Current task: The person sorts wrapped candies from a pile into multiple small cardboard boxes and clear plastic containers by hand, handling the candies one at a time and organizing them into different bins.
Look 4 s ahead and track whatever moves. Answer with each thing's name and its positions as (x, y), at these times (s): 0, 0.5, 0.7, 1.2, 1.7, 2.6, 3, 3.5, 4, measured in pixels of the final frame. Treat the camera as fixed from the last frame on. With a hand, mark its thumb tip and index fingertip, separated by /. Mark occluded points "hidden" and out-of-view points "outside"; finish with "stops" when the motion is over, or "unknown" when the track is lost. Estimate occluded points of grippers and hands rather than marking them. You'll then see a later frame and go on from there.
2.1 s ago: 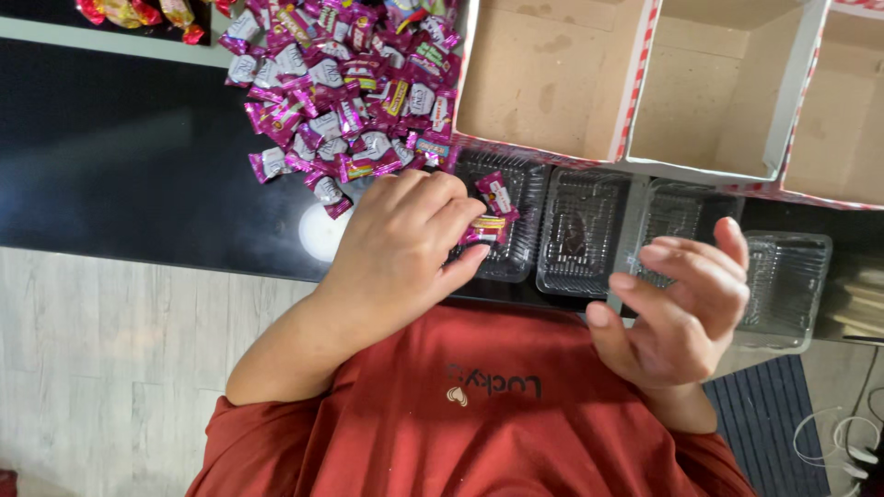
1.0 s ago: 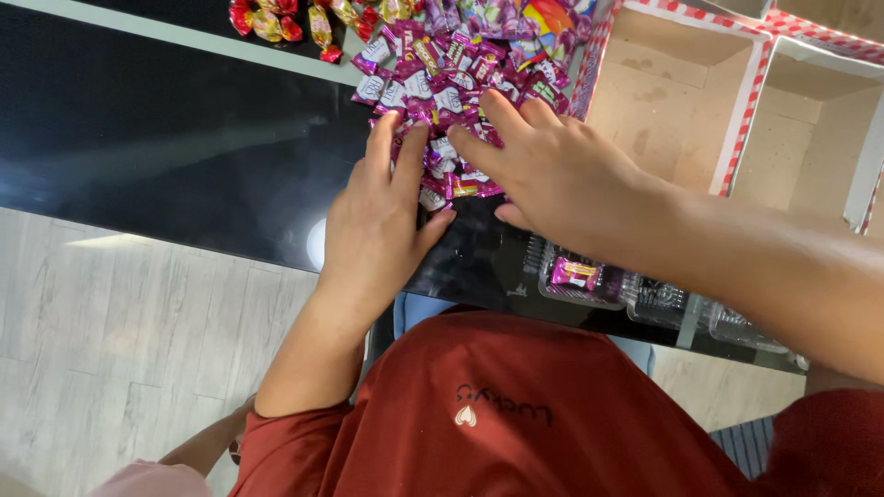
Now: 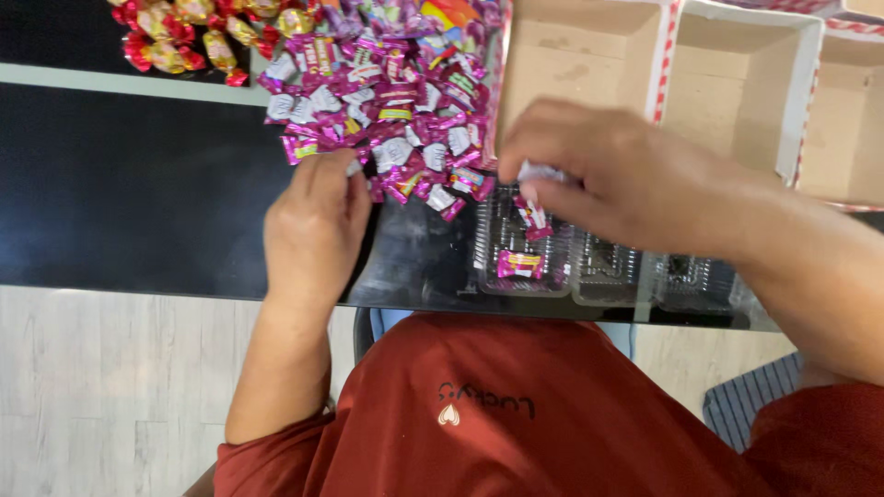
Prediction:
purple candy with white lettering: (546, 174) (513, 232) stops
purple and white candy: hidden (617, 229) (595, 225) (622, 240) (622, 240) (622, 240) hidden hidden hidden
small bunch of purple candies: (348, 166) (354, 166) (349, 164) (435, 202) (609, 259) (587, 247) stops
purple and white candy: hidden hidden hidden hidden (388, 198) (388, 198) (364, 176) (344, 179) (356, 177)
left hand: (356, 177)/(348, 155) (352, 172)/(352, 156) (343, 168)/(343, 156) (431, 204)/(437, 192) (586, 262)/(600, 246) (394, 205)/(363, 141) (387, 196)/(370, 158) (375, 193)/(364, 161) (376, 191)/(369, 161)
right hand: (526, 185)/(512, 171) (624, 242)/(608, 215) (605, 236)/(586, 213) (720, 258)/(709, 221) (744, 319)/(762, 294) (651, 286)/(658, 254) (437, 208)/(402, 160) (421, 171)/(392, 149) (431, 142)/(404, 118)

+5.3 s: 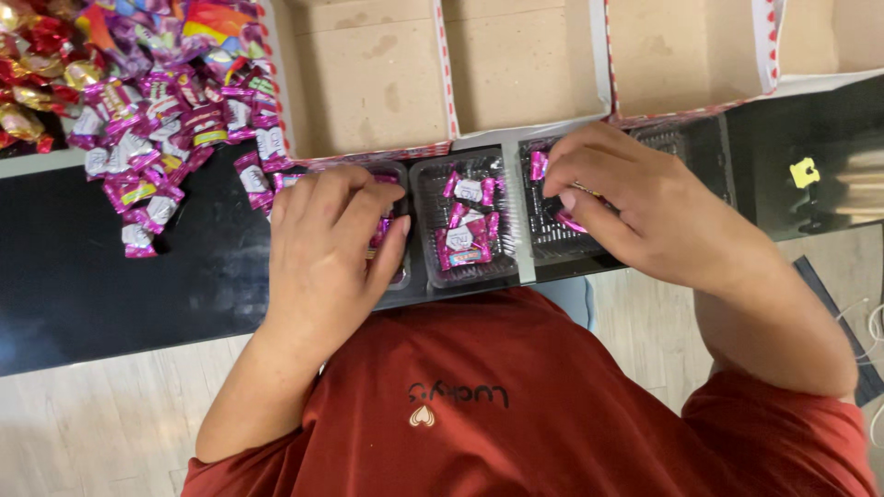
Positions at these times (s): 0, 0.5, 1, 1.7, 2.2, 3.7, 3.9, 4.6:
purple and white candy: (570, 220) (545, 217) stops
purple candy with yellow label: hidden (673, 165) (654, 175) hidden hidden (645, 188) stops
purple candy with yellow label: hidden hidden hidden hidden hidden (443, 198) (422, 206) (365, 238)
small bunch of purple candies: hidden hidden hidden hidden hidden (253, 150) (267, 159) (261, 181)
left hand: (402, 224)/(396, 194) (433, 230)/(427, 187) (421, 218)/(411, 173) (244, 191)/(171, 145) (225, 185)/(144, 146) (279, 189)/(263, 154) (292, 189)/(281, 163) (274, 180)/(262, 164)
right hand: (569, 202)/(557, 190) (660, 178)/(653, 157) (642, 189)/(645, 153) (528, 229)/(515, 188) (303, 203)/(267, 185) (436, 216)/(433, 204) (425, 222)/(410, 206) (517, 210)/(492, 187)

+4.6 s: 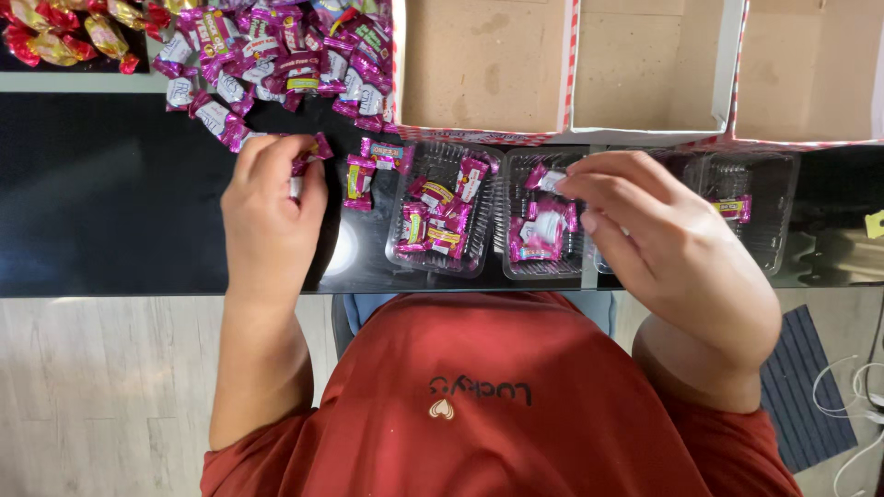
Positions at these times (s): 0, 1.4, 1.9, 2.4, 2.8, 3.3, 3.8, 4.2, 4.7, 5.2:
small bunch of purple candies: (307, 160) (549, 135) hidden hidden hidden hidden hidden hidden hidden hidden
handful of purple candies: hidden hidden hidden hidden (260, 56) (250, 63) (673, 134) (759, 213) (803, 220) (764, 195)
purple and white candy: hidden hidden hidden hidden hidden hidden (200, 146) (451, 214) (550, 197) (588, 146)
left hand: (319, 160)/(310, 141) (567, 161)/(594, 106) (292, 181)/(243, 121) (257, 178)/(150, 103) (260, 167)/(204, 110) (244, 157)/(230, 143) (216, 149)/(195, 138) (450, 229)/(442, 190) (555, 220)/(568, 183) (607, 185)/(615, 143)
right hand: (590, 217)/(568, 191) (834, 239)/(874, 233) (501, 208)/(483, 174) (343, 167)/(283, 68) (310, 104)/(258, 75) (275, 80)/(240, 43) (636, 182)/(635, 129) (724, 225)/(722, 194) (771, 225)/(757, 189) (698, 234)/(740, 152)

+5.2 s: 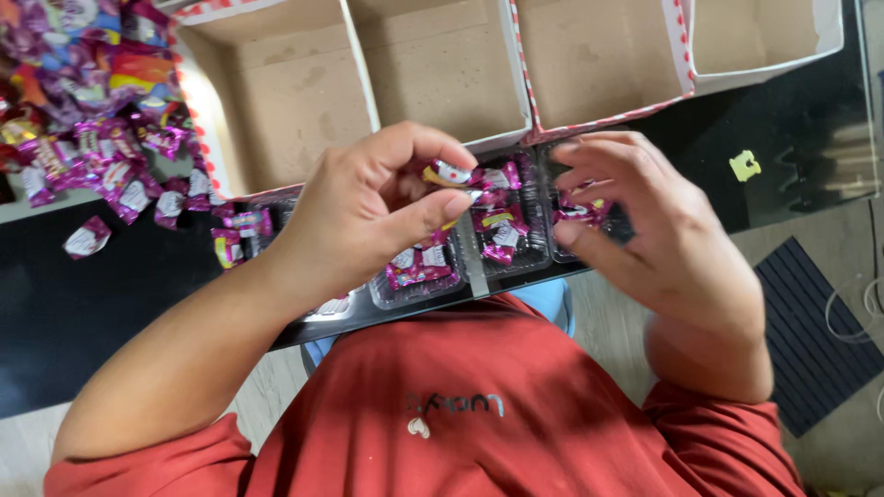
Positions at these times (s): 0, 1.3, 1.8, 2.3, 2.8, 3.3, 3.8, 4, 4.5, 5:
handful of purple candies: (587, 191) (388, 123) (349, 24) hidden hidden hidden hidden hidden hidden hidden
purple and white candy: (450, 175) (329, 173) stops
handful of purple candies: hidden hidden hidden hidden hidden (213, 137) outside outside outside outside
left hand: (461, 202)/(466, 169) (336, 129)/(325, 100) (118, 87)/(88, 64) (134, 131)/(86, 108) (231, 210)/(158, 152) (194, 177)/(188, 161) (142, 147)/(137, 146) (123, 64)/(120, 61) outside outside
right hand: (556, 231)/(557, 162) (406, 118)/(400, 94) (368, 22)/(364, 12) outside (260, 221)/(185, 135) (255, 155)/(221, 140) outside outside outside outside

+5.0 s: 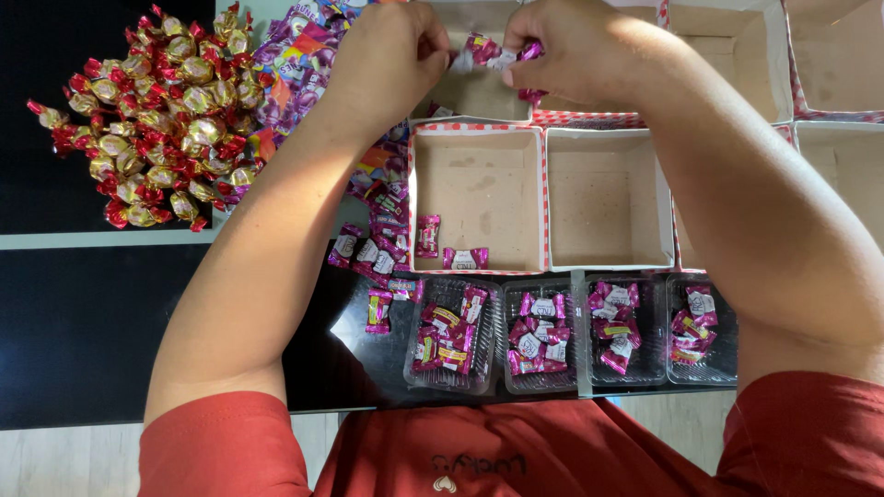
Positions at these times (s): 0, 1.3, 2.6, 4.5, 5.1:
handful of purple candies: (522, 62) (500, 188) hidden hidden hidden
left hand: (440, 56)/(436, 51) (386, 270)/(374, 218) (344, 237)/(345, 228) unknown
right hand: (510, 82)/(521, 72) (494, 203)/(472, 183) (398, 215)/(391, 215) (501, 195)/(480, 170) (427, 325)/(371, 304)

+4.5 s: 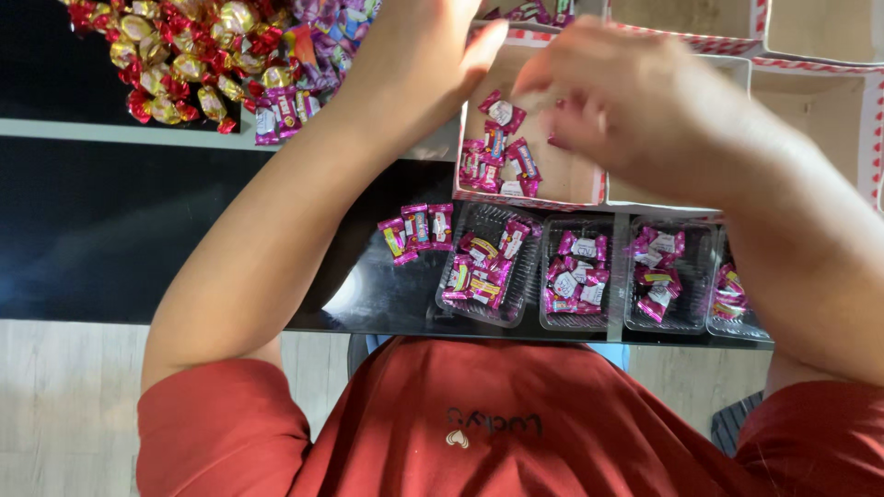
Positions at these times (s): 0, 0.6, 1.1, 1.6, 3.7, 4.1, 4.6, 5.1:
purple and white candy: hidden (391, 162) (376, 170) (368, 171) (389, 149) (503, 115) (708, 230) hidden
purple wrapped candy: (395, 240) (402, 266) (364, 253) (364, 253) hidden hidden hidden hidden
right hand: (552, 118)/(528, 85) (452, 266)/(392, 240) (453, 248)/(424, 228) (524, 38)/(521, 25) unknown

